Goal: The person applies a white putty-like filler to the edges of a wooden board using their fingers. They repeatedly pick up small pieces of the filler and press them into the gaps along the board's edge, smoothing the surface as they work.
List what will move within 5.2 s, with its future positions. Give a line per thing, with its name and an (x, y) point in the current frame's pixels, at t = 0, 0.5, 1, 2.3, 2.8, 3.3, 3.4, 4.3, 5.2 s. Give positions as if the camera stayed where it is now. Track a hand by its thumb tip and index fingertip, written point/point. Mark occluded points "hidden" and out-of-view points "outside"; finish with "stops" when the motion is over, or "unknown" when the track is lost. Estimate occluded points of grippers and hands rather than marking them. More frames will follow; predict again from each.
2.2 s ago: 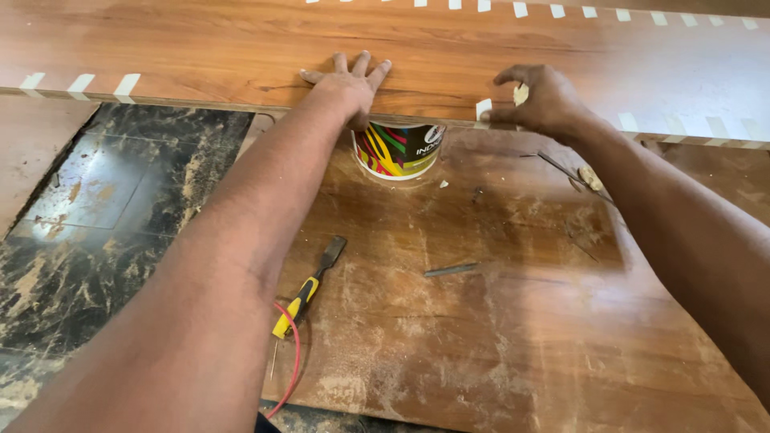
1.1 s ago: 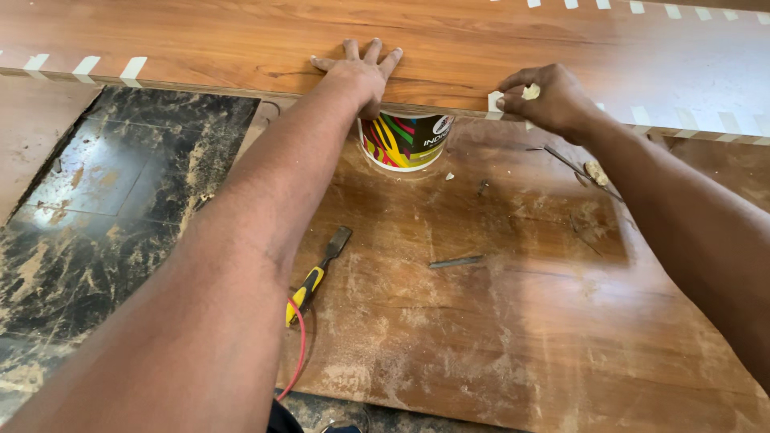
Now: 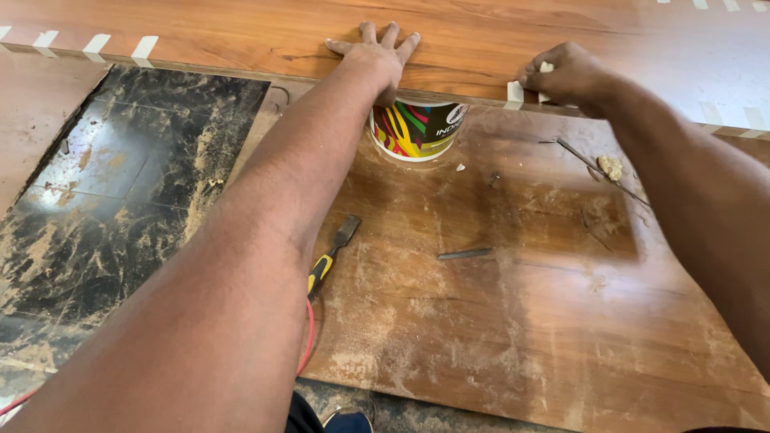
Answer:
crumpled wad of masking tape: (546, 70) (530, 129) hidden (677, 99) (666, 100) (683, 91) (681, 89) (654, 94) (658, 153)
strip of masking tape: (514, 95) (506, 130) (482, 140) hidden hidden hidden hidden hidden hidden
strip of masking tape: (621, 108) (621, 108) (621, 108) (638, 94) (634, 97) (636, 99) (633, 96) (622, 101) (635, 120)
left hand: (378, 109)/(418, 33) (379, 112)/(417, 38) (379, 110)/(418, 37) (395, 98)/(427, 16) (395, 101)/(426, 20) (395, 104)/(425, 22) (395, 102)/(426, 23) (396, 107)/(426, 27) (398, 106)/(430, 28)
right hand: (521, 80)/(521, 89) (513, 142)/(515, 143) (488, 169)/(481, 162) (636, 125)/(654, 89) (633, 119)/(644, 90) (648, 118)/(644, 95) (641, 103)/(640, 93) (631, 103)/(636, 105) (645, 128)/(630, 134)

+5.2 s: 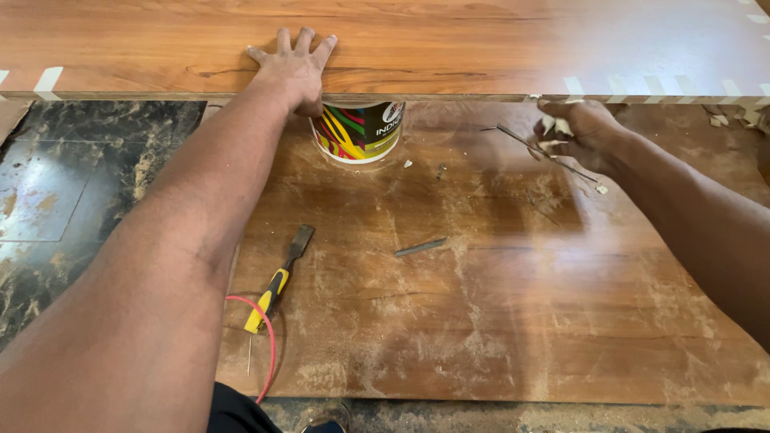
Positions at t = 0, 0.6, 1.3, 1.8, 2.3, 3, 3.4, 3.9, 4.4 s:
crumpled wad of masking tape: (561, 126) (554, 118) (541, 130) (555, 119) (547, 105) (549, 105) (558, 135) (548, 138) (534, 139)
strip of masking tape: (535, 99) (531, 97) (527, 103) (529, 105) hidden hidden (533, 109) (559, 114) (544, 116)
right hand: (545, 105)/(535, 112) (538, 94)/(533, 100) (525, 114)/(523, 120) (549, 95)/(532, 109) (528, 112)/(551, 100) (536, 104)/(539, 102) (546, 129)/(556, 116) (535, 111)/(532, 115) (516, 120)/(525, 122)

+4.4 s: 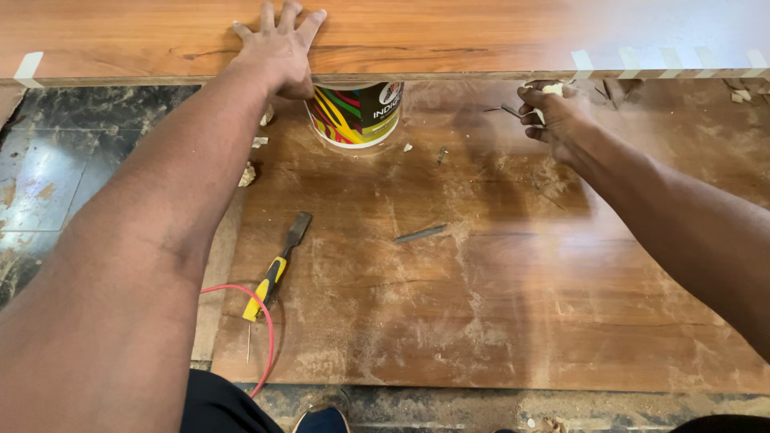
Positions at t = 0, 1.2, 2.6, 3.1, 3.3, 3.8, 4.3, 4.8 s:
crumpled wad of masking tape: (540, 114) (535, 116) (530, 130) (547, 109) (577, 118) (599, 76) (534, 45) (531, 47)
strip of masking tape: (551, 89) (549, 92) (531, 102) hidden hidden hidden hidden hidden
left hand: (302, 93)/(319, 9) (306, 94)/(316, 12) (295, 88)/outside (541, 57)/(557, 9) (529, 59)/(556, 11) (526, 32)/(550, 15) (497, 41)/(515, 6) (499, 39)/(526, 8)
right hand: (520, 94)/(530, 96) (521, 90)/(521, 92) (508, 127)/(507, 124) (517, 130)/(545, 130) (560, 136)/(577, 123) (575, 66)/(572, 85) (555, 5)/(534, 32) (553, 17)/(535, 32)

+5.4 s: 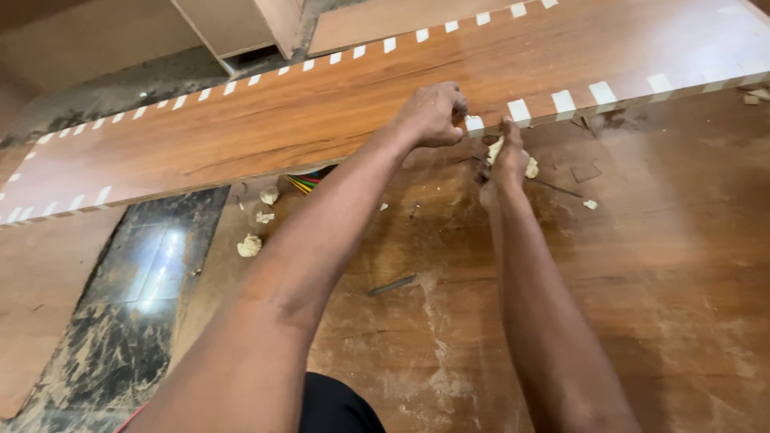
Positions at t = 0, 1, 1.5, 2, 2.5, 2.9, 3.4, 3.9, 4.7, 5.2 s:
crumpled wad of masking tape: (494, 150) (489, 153) (485, 157) (481, 153) (495, 161) (469, 220) (524, 206) (550, 214) (553, 228) (560, 231)
strip of masking tape: (474, 125) (469, 122) (469, 124) (476, 128) (472, 153) hidden hidden hidden hidden hidden
left hand: (455, 129)/(459, 119) (456, 108)/(453, 112) (466, 113)/(465, 114) (467, 132)/(463, 140) (465, 135)/(458, 141) (429, 130)/(463, 99) (420, 156)/(448, 126) (492, 140)/(523, 130) (500, 149)/(519, 135) (492, 160)/(504, 140)
right hand: (507, 117)/(493, 136) (502, 112)/(482, 146) (499, 115)/(478, 148) (489, 120)/(475, 149) (473, 148)/(478, 153) (471, 217)/(471, 215) (547, 178)/(533, 182) (564, 186)/(551, 188) (562, 203)/(552, 205) (568, 207)/(558, 211)

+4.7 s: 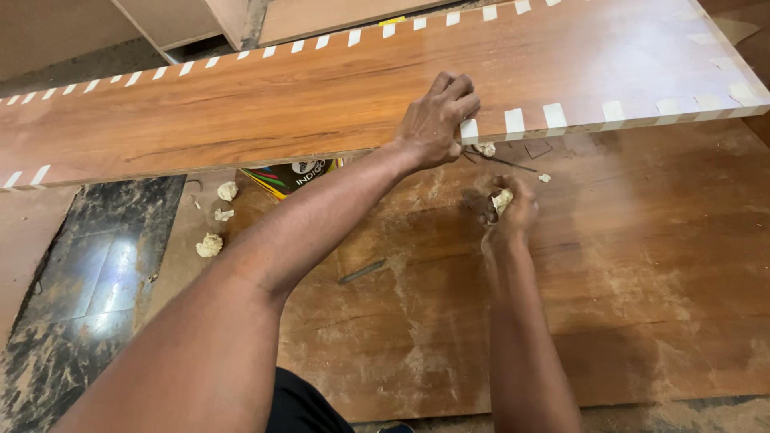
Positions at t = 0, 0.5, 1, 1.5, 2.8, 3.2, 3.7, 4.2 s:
crumpled wad of masking tape: (502, 201) (509, 204) (503, 206) (484, 188) (449, 216) (484, 212) (500, 214) (501, 211)
strip of masking tape: (469, 130) (469, 130) (469, 130) (462, 132) (451, 199) hidden hidden hidden
left hand: (452, 126)/(469, 112) (445, 137)/(455, 117) (446, 135)/(448, 128) (464, 114)/(450, 119) (499, 145)/(514, 115) (503, 147)/(498, 116) (489, 143)/(486, 125) (500, 153)/(487, 123)
right hand: (509, 177)/(500, 179) (516, 181)/(507, 185) (510, 184)/(502, 187) (496, 152)/(478, 158) (455, 203)/(463, 193) (493, 196)/(488, 194) (526, 192)/(512, 185) (528, 188)/(512, 183)

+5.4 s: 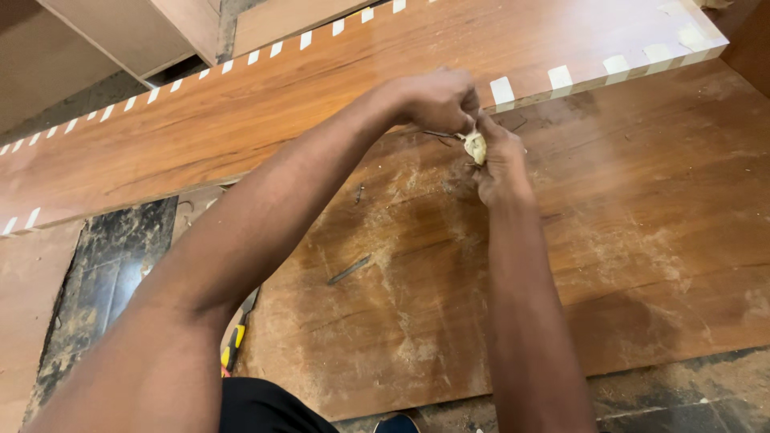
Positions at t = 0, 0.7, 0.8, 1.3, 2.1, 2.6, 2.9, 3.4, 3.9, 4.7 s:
crumpled wad of masking tape: (475, 147) (492, 143) (458, 166) (485, 195) (512, 150) (496, 133) (499, 132) (502, 131) (494, 154) (470, 208)
strip of masking tape: (502, 93) (502, 93) (502, 93) (502, 93) (490, 101) (486, 99) (478, 100) (491, 95) (483, 122) hidden
left hand: (460, 127)/(451, 133) (475, 132)/(488, 81) (480, 128)/(486, 84) (479, 114)/(487, 85) (487, 99)/(479, 89) (486, 69)/(478, 74) (478, 62)/(478, 72) (478, 76)/(474, 80) (466, 158)/(476, 137) (521, 111)/(542, 65)
right hand: (480, 109)/(470, 125) (472, 138)/(471, 134) (465, 151)/(462, 147) (494, 176)/(493, 173) (535, 108)/(511, 120) (515, 91)/(497, 109) (518, 85)/(501, 122) (521, 81)/(499, 108) (485, 118)/(478, 123) (481, 192)/(475, 179)

